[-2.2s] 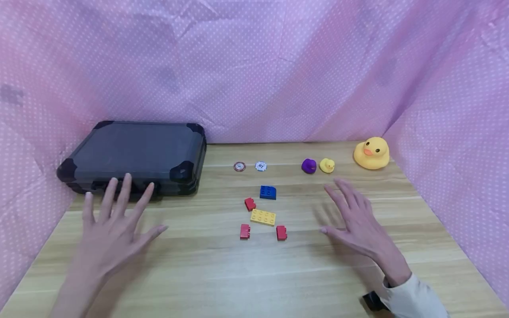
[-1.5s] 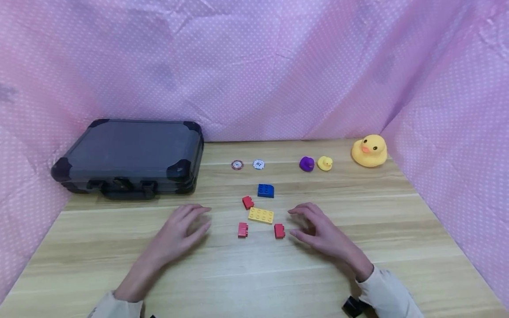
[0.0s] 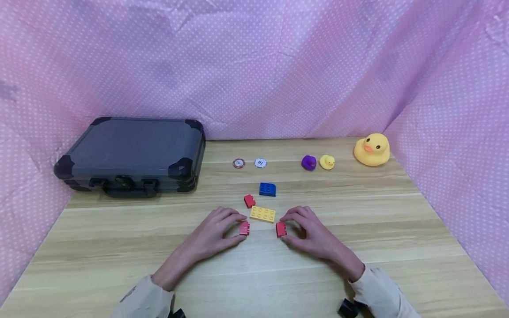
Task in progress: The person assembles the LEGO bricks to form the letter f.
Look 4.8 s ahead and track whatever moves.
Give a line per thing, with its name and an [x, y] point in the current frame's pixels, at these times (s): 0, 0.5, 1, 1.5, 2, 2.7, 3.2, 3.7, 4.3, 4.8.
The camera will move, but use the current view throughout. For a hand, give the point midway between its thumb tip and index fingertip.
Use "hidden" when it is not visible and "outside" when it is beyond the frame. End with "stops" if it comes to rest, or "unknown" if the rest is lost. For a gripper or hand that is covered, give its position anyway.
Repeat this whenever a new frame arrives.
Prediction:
small red LEGO brick: [281, 229] [281, 229] [281, 227] [282, 226] [280, 226] [274, 227] [264, 225] [259, 227] [257, 225] [255, 224]
right hand: [280, 234] [280, 235] [281, 232] [280, 230] [279, 230] [272, 231] [263, 230] [258, 230] [253, 230] [251, 227]

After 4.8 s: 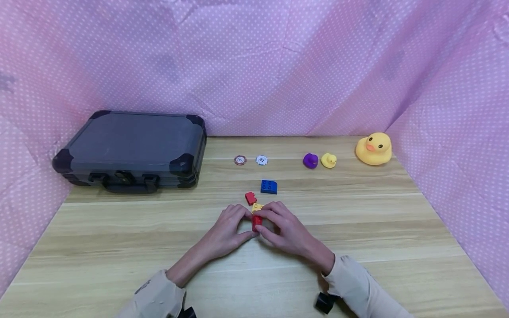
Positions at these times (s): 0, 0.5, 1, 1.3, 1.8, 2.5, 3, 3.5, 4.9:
flat yellow LEGO plate: [258, 208] [258, 208] [258, 208] [258, 208] [258, 208] [258, 208] [258, 208] [258, 208] [270, 209]
right hand: [253, 225] [255, 224] [252, 226] [251, 226] [251, 227] [252, 228] [252, 226] [265, 214] [267, 212]

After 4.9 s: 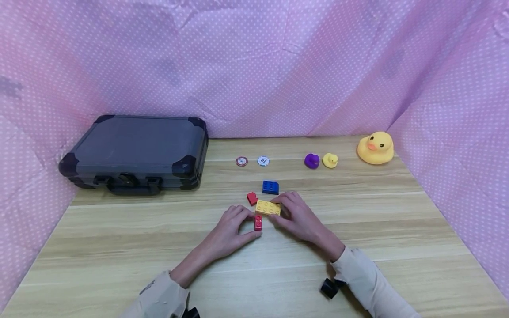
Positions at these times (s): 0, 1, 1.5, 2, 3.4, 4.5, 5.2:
flat yellow LEGO plate: [268, 208] [264, 215] [262, 218] stops
right hand: [269, 212] [265, 221] [263, 225] [263, 224] [262, 223] [268, 204] [258, 201]

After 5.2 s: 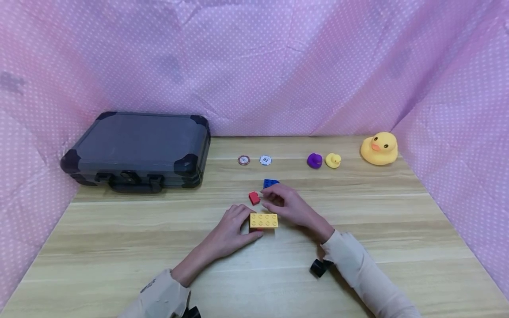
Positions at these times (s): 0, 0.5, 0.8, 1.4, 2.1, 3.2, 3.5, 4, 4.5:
small red LEGO brick: [254, 198] [254, 198] [254, 198] [254, 200] [265, 197] [273, 205] [271, 208] [267, 215] [264, 216]
right hand: [260, 201] [255, 200] [254, 200] [253, 202] [265, 201] [272, 209] [271, 213] [265, 219] [260, 219]

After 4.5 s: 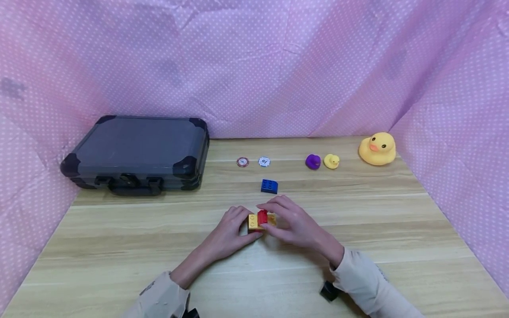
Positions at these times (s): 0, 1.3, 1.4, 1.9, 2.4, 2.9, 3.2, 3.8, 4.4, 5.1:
right hand: [259, 220] [255, 223] [255, 223] [255, 223] [256, 223] [254, 223] [255, 223] [271, 195] [269, 187] [269, 188]

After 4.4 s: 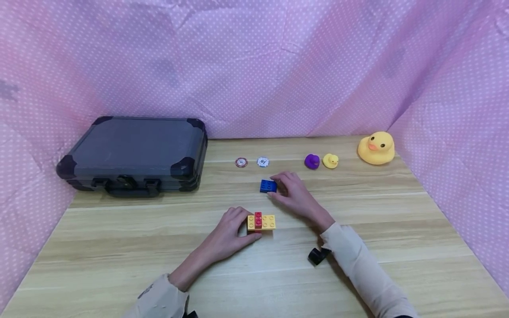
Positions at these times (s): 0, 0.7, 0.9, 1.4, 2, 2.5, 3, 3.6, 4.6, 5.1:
blue curved LEGO brick: [268, 186] [268, 187] [268, 186] [272, 186] [269, 198] [266, 211] [265, 216] stops
right hand: [268, 187] [268, 188] [268, 188] [272, 188] [270, 200] [267, 214] [266, 220] [265, 220] [271, 225] [271, 225]

